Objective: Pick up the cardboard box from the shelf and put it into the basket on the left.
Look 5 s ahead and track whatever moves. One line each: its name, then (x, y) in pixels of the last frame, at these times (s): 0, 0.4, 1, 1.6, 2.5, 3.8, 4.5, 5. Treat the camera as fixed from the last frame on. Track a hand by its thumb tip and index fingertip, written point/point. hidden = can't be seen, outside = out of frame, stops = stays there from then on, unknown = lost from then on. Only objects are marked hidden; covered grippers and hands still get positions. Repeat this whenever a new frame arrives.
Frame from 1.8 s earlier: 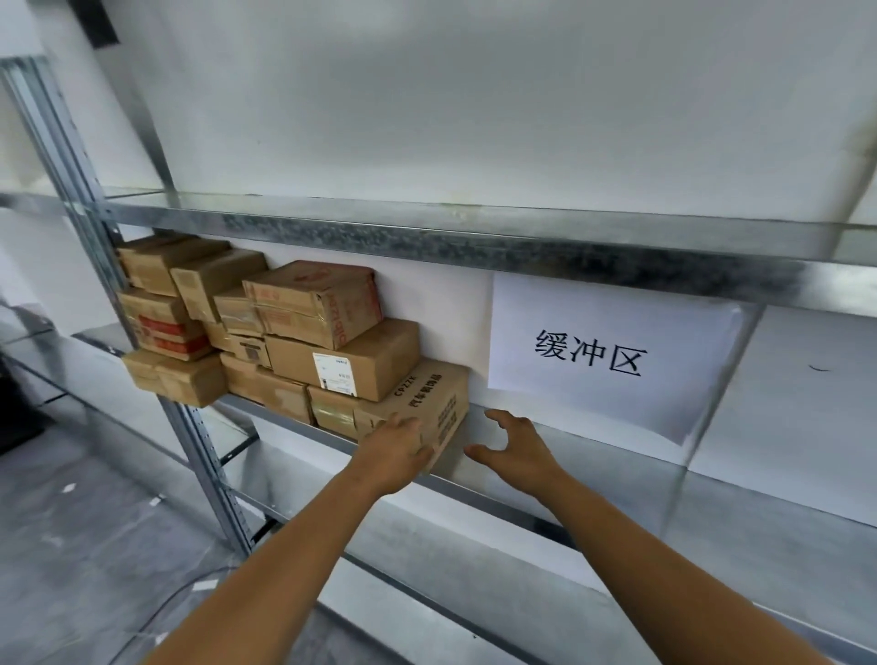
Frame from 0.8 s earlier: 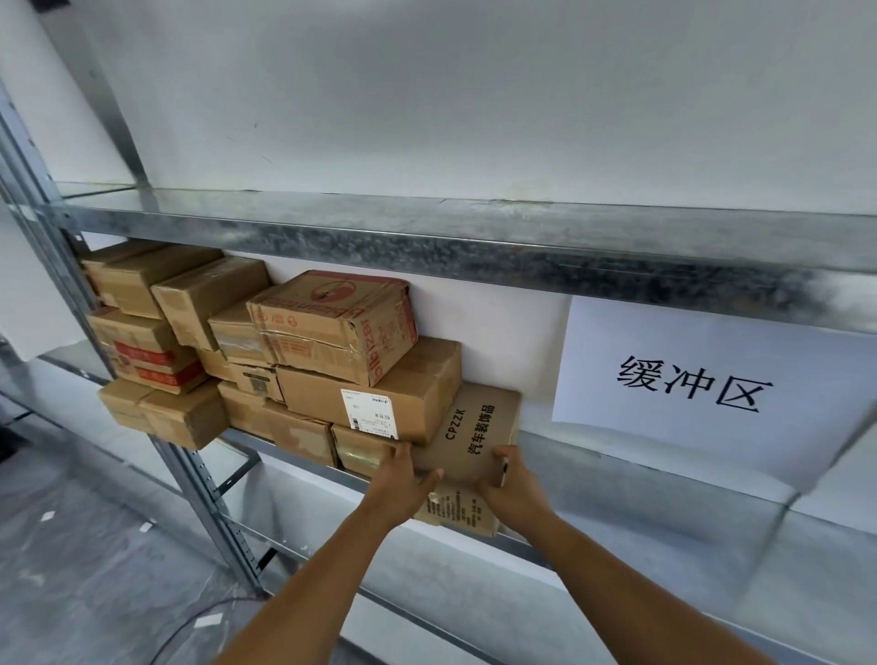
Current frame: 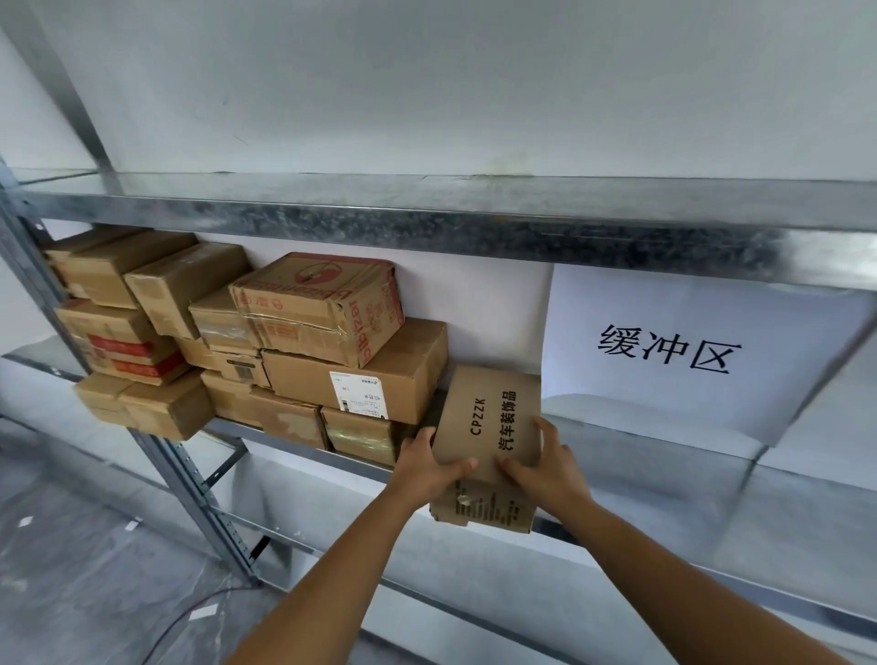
brown CPZZK cardboard box with blue note: (488, 441) (512, 455) (717, 544) outside hidden hidden hidden hidden
left hand: (477, 460)/(437, 427) (508, 506)/(471, 436) (720, 567)/(645, 490) outside unknown
right hand: (496, 455)/(533, 415) (530, 477)/(561, 444) (835, 553)/(790, 523) outside unknown

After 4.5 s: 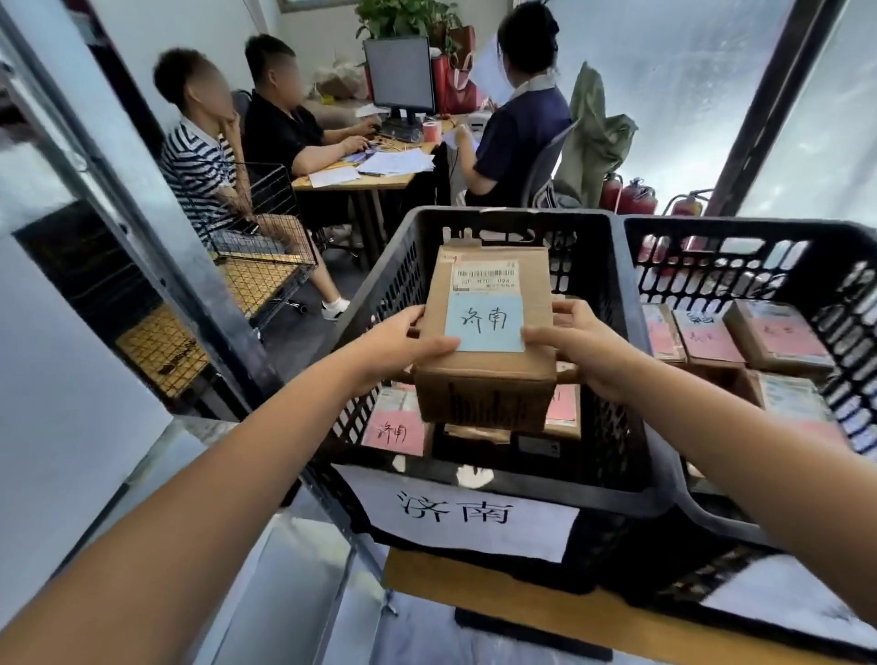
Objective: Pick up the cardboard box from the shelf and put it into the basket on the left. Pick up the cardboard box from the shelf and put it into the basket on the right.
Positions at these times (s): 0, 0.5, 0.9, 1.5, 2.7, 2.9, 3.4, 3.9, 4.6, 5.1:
brown CPZZK cardboard box with blue note: (488, 333) (505, 382) (501, 392) (503, 448) (507, 454) (510, 454) (514, 445) (514, 445) hidden hidden
left hand: (460, 337)/(441, 307) (463, 380)/(441, 356) (460, 382)/(436, 349) (442, 443)/(444, 383) (462, 398)/(458, 409) (463, 395)/(458, 404) (457, 385)/(443, 380) (432, 400)/(401, 389) outside unknown
right hand: (516, 332)/(537, 305) (493, 403)/(527, 330) (480, 430)/(509, 331) (508, 467)/(467, 382) (480, 412)/(496, 410) (479, 412)/(498, 407) (477, 397)/(488, 362) (452, 399)/(442, 344) outside/(6, 634) unknown

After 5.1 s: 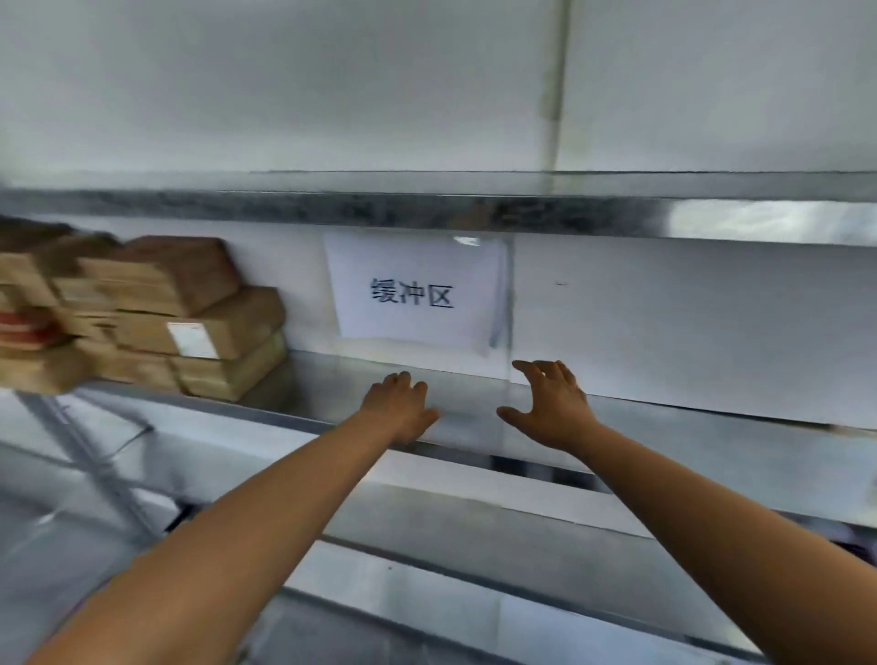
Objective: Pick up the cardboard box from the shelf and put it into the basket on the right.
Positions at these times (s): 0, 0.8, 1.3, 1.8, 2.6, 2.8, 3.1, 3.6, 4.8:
cardboard box with red logo and pink note: (162, 274) (162, 274) (154, 270) (159, 275) (154, 283) (157, 294) (180, 300) (285, 362) outside
left hand: (439, 407)/(419, 385) (153, 353)/(138, 340) (115, 270)/(103, 264) (129, 253)/(131, 242) (116, 285)/(125, 251) (115, 295)/(139, 256) (115, 267)/(154, 277) (242, 367)/(252, 310) (810, 511)/(837, 456)
right hand: (496, 405)/(515, 356) (214, 335)/(233, 301) (171, 253)/(195, 236) (163, 257)/(187, 247) (156, 273)/(187, 252) (138, 278)/(197, 260) (181, 286)/(224, 296) (271, 370)/(348, 361) outside

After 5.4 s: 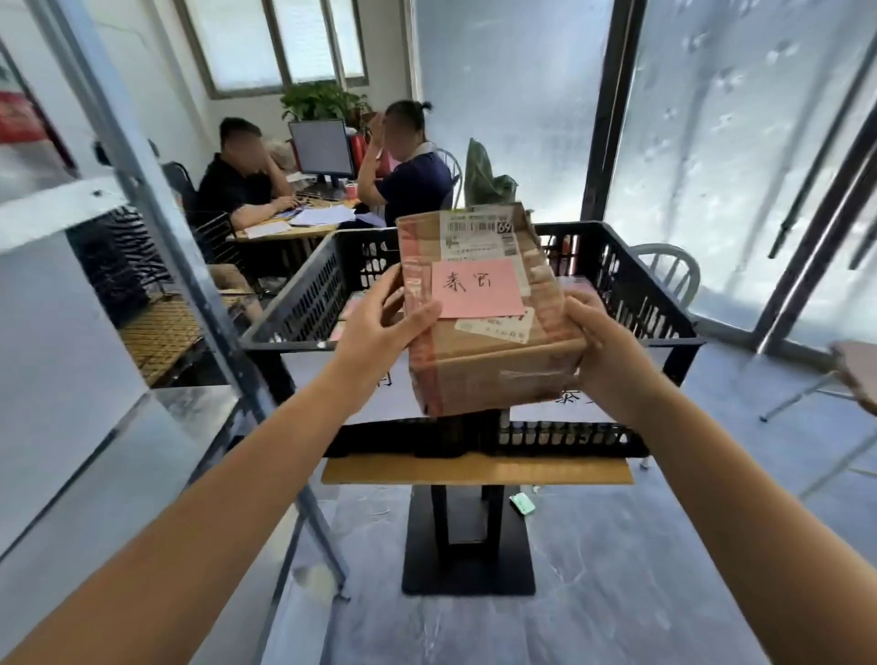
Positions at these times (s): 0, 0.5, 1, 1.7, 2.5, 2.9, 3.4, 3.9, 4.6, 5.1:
cardboard box with red logo and pink note: (486, 308) (607, 205) (587, 242) (567, 299) (560, 321) (554, 323) (546, 350) (547, 359) (577, 318) (577, 318)
left hand: (455, 303)/(427, 264) (555, 215)/(538, 201) (537, 266)/(507, 248) (532, 351)/(546, 292) (531, 369)/(532, 318) (526, 367)/(525, 327) (507, 390)/(526, 346) (502, 390)/(518, 365) (511, 308)/(488, 275) (421, 354)/(377, 329)
right hand: (557, 308)/(538, 302) (620, 220)/(600, 213) (604, 267)/(589, 261) (582, 300)/(554, 306) (586, 366)/(546, 319) (585, 367)/(542, 323) (573, 389)/(533, 348) (579, 399)/(541, 356) (542, 307)/(530, 265) (450, 326)/(430, 283)

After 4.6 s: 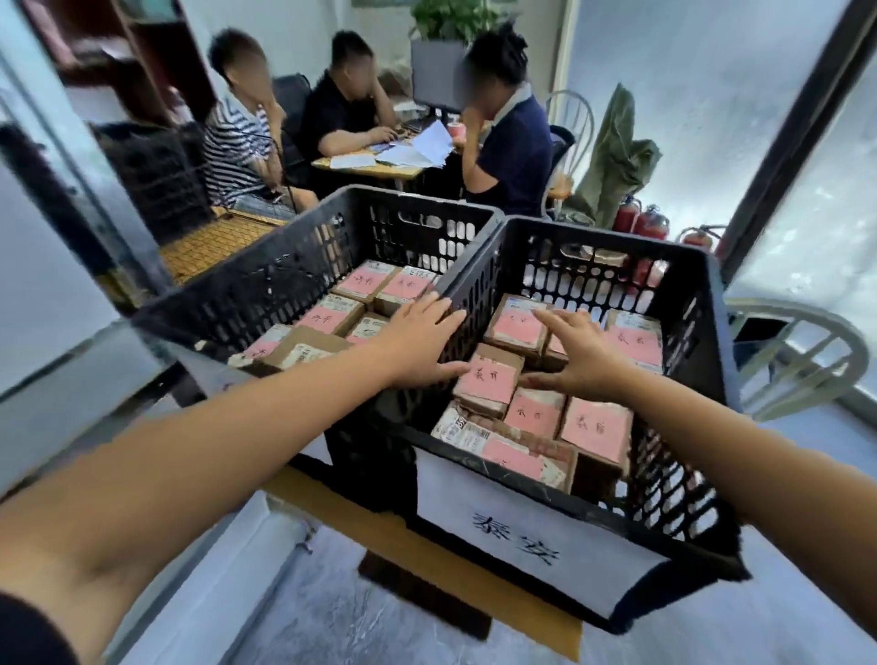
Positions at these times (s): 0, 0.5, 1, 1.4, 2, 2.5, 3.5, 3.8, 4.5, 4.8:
left hand: (469, 363)/(463, 302) (280, 407)/(247, 351) outside unknown
right hand: (514, 376)/(530, 302) (315, 385)/(327, 308) outside unknown

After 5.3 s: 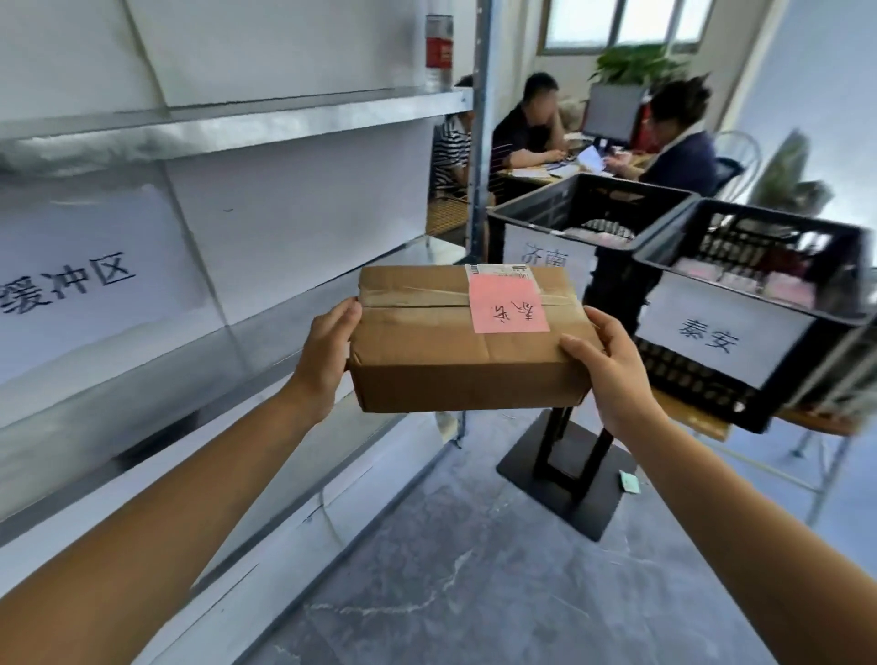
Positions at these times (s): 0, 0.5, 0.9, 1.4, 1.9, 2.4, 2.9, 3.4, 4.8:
long plain cardboard box with white label and pink note: (470, 337) (560, 313) (572, 331) (609, 269) (655, 215) (732, 208) (759, 240) (733, 290) (747, 255)
left hand: (355, 300)/(373, 295) (449, 273)/(447, 278) (482, 277)/(496, 298) (554, 253)/(558, 274) (617, 220)/(607, 215) (686, 182)/(657, 161) (712, 236)/(695, 223) (688, 286)/(675, 247) (704, 264)/(703, 229)
right hand: (557, 334)/(573, 309) (669, 307)/(671, 274) (695, 292)/(682, 264) (688, 232)/(742, 224) (685, 238)/(712, 215) (815, 201)/(819, 192) (836, 225)/(834, 228) (780, 290)/(805, 283) (759, 276)/(785, 244)

